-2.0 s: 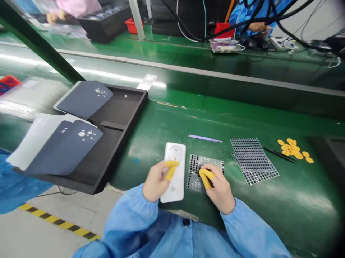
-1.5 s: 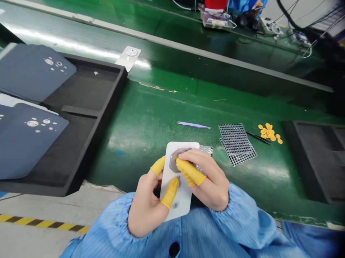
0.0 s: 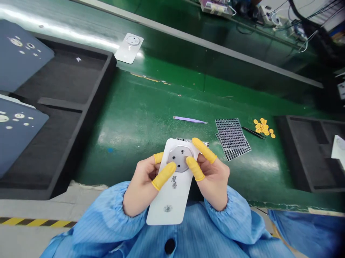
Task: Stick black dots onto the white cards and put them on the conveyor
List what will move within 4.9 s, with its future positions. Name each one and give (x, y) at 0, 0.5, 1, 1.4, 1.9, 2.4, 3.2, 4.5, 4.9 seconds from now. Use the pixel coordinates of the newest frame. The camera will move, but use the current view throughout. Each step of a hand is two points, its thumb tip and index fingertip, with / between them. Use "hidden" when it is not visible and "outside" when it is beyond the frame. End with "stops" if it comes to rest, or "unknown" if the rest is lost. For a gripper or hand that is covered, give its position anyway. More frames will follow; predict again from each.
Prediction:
white card with round camera plate: (171, 182) (158, 177) (151, 159) (154, 159) (156, 160) (153, 158) (149, 174) (216, 167) (251, 173)
white card with round camera plate: (129, 48) (129, 48) (129, 48) (129, 48) (129, 48) (129, 48) (129, 48) (129, 48) (174, 55)
purple tweezers: (190, 120) (190, 120) (183, 118) (161, 144) (165, 146) (167, 150) (186, 122) (192, 121) (192, 121)
left hand: (179, 166)/(182, 165) (171, 154)/(169, 162) (145, 158)/(145, 161) (148, 160)/(147, 152) (148, 161)/(147, 159) (145, 158)/(147, 150) (136, 195)/(148, 181) (193, 204)/(222, 196) (186, 65)/(182, 52)
right hand: (188, 160)/(193, 141) (186, 143)/(184, 128) (187, 127)/(180, 117) (172, 152)/(156, 144) (167, 154)/(156, 146) (179, 153)/(162, 148) (189, 127)/(182, 121) (258, 182)/(248, 140) unknown

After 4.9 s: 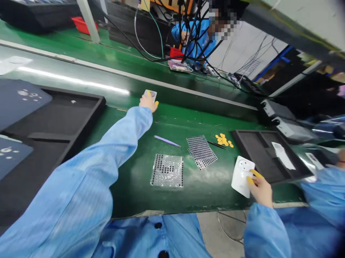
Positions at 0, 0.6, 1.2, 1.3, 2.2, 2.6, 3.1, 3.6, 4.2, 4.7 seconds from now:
white card with round camera plate: (212, 175) (240, 179) stops
white card with round camera plate: (150, 97) (148, 131) (144, 178) (150, 178) (135, 191) (158, 196) (154, 194) (153, 194) (152, 194) (157, 193)
clear sheet of black dots, partly used: (167, 171) (167, 171) (165, 166) (161, 165) (162, 169) (167, 158) (167, 158) (162, 170) (162, 166) (162, 166)

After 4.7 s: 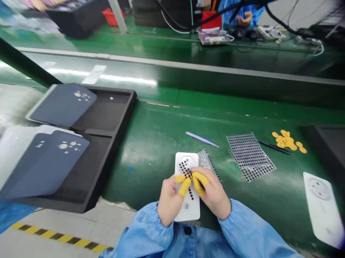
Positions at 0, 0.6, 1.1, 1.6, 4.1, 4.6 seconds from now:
white card with round camera plate: (187, 186) (183, 195) (186, 193) (191, 198) (321, 207) (321, 207)
clear sheet of black dots, partly used: (198, 172) (203, 163) (203, 163) (203, 163) (199, 165) (200, 159)
left hand: (194, 180)/(194, 179) (186, 201)/(173, 168) (189, 205)/(184, 178) (195, 205)/(188, 179) unknown
right hand: (196, 182)/(191, 174) (192, 185)/(180, 178) (190, 195)/(182, 181) (194, 192)/(190, 174) (205, 177)/(202, 165) (200, 173)/(199, 166)

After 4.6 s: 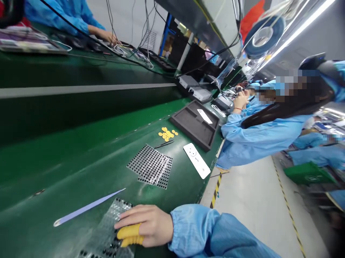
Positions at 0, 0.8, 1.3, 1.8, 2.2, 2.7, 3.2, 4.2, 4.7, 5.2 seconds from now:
clear sheet of black dots, partly used: (108, 233) outside outside outside outside outside outside outside outside outside
right hand: (122, 245)/(117, 236) outside outside outside outside outside outside outside outside outside

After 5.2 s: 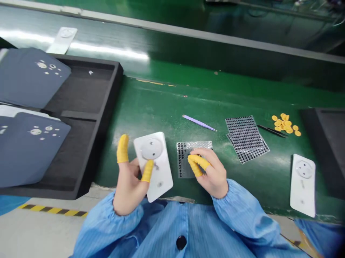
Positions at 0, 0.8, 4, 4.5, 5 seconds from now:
white card with round camera plate: (154, 166) (176, 181) (314, 184) (314, 184) hidden
white card with round camera plate: (62, 40) (62, 40) outside (129, 101) (170, 174)
clear sheet of black dots, partly used: (194, 159) (201, 151) (201, 151) (195, 154) (183, 161)
left hand: (153, 162)/(125, 138) (171, 185)/(173, 179) (103, 15)/(98, 11) unknown
right hand: (189, 161)/(186, 157) (182, 180)/(173, 167) (213, 177)/(213, 162) (194, 175)/(191, 170) (182, 173)/(173, 169)

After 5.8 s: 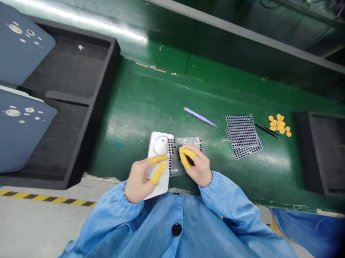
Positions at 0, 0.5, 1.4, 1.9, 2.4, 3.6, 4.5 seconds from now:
white card with round camera plate: (158, 164) (167, 171) (175, 173) (171, 174) (172, 173) (164, 172) (134, 158)
clear sheet of black dots, partly used: (185, 156) (193, 145) (193, 145) (193, 145) (193, 145) (193, 145) (186, 150)
left hand: (164, 166)/(166, 157) (174, 175)/(164, 148) (178, 175)/(169, 146) (180, 178)/(176, 169) (179, 174)/(176, 176) (169, 163)/(167, 165) (141, 149)/(135, 133)
right hand: (184, 155)/(180, 152) (180, 169)/(167, 158) (188, 170)/(183, 153) (183, 168)/(191, 154) (184, 167)/(189, 152) (174, 160)/(177, 142) (187, 158)/(183, 151)

